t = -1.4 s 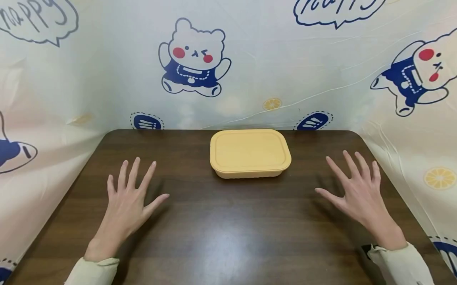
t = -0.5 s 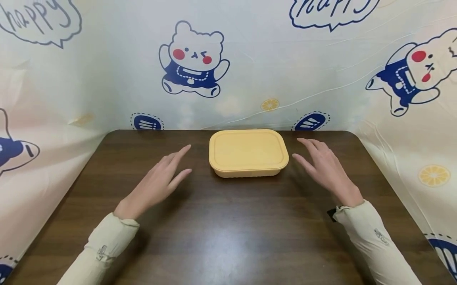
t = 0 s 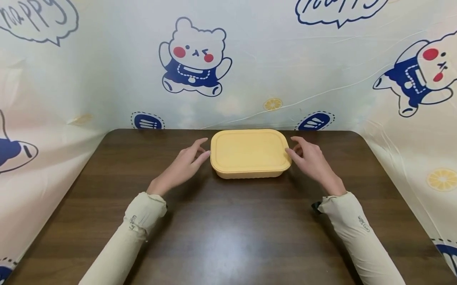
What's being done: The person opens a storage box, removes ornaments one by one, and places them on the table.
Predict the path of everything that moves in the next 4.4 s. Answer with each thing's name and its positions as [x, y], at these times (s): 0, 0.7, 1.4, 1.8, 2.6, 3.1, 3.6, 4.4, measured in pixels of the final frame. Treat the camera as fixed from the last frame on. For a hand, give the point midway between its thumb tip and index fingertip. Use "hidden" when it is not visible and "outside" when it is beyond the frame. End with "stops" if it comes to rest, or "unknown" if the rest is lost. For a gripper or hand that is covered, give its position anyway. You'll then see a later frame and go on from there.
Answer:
yellow box lid: [251, 150] [251, 150] [251, 144] [251, 142] [250, 168] [251, 192] [251, 211] [250, 206]
left hand: [202, 146] [207, 150] [207, 144] [205, 144] [202, 171] [202, 191] [203, 211] [208, 204]
right hand: [282, 144] [278, 149] [282, 143] [283, 142] [285, 168] [287, 193] [287, 212] [284, 206]

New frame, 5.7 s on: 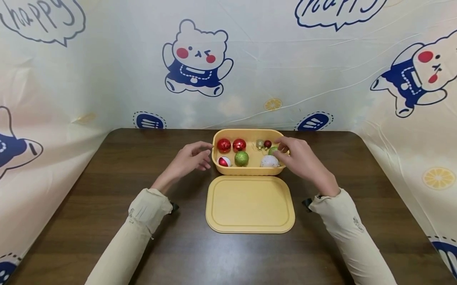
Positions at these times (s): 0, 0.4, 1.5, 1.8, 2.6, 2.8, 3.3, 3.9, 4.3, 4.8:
white speckled ball ornament: [269, 162] [269, 162] [268, 162] [267, 162] [270, 154] [272, 153] [274, 148] [276, 148] [279, 147] [293, 147]
left hand: [205, 150] [212, 156] stops
right hand: [266, 148] [263, 155] [257, 158] [257, 157] [263, 149] [264, 144] [266, 143] [269, 145] [272, 144] [287, 143]

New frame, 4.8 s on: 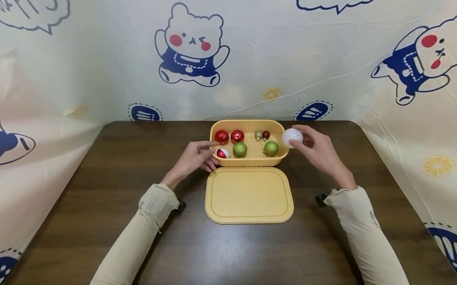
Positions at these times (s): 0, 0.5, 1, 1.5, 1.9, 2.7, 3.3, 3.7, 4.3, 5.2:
white speckled ball ornament: [292, 139] [306, 140] [306, 143] [305, 148] [304, 151] [305, 153] [304, 157] [301, 159] stops
right hand: [286, 135] [300, 135] [301, 138] [300, 143] [299, 146] [300, 146] [299, 146] [298, 144] [292, 142] [266, 138]

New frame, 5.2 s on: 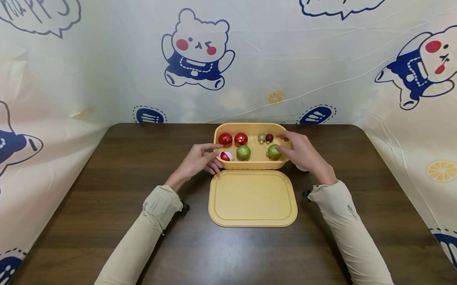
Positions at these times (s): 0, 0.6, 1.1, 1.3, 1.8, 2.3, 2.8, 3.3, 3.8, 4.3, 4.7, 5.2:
green glitter ball ornament: [274, 152] [274, 152] [273, 154] [273, 154] [272, 153] [276, 150] [280, 149] [282, 147] [290, 145] [300, 145] [312, 147] [323, 146]
right hand: [270, 141] [264, 149] [264, 150] [263, 150] [263, 150] [267, 147] [270, 147] [273, 146] [282, 143] [293, 144] [304, 146] [318, 144]

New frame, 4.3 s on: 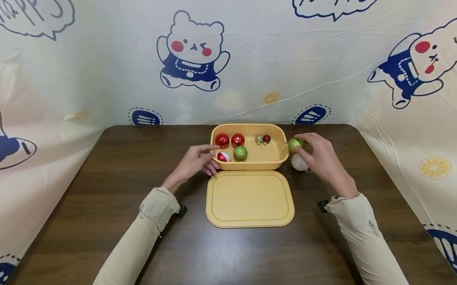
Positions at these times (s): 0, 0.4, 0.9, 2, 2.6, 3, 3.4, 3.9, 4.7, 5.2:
green glitter ball ornament: [296, 145] [307, 146] [318, 146] [321, 158] [318, 161] stops
right hand: [289, 143] [299, 146] [313, 143] [312, 152] [309, 157] [306, 157] [306, 157] [308, 153] [291, 148] [270, 146]

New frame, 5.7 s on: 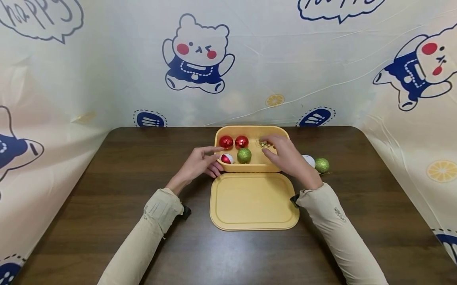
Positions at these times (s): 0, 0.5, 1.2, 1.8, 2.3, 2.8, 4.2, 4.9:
green glitter ball ornament: [244, 155] [244, 155] [244, 156] [245, 156] [247, 155] [246, 154] [261, 149] [270, 148]
right hand: [255, 145] [240, 149] [237, 155] [236, 154] [239, 153] [239, 152] [253, 147] [262, 147]

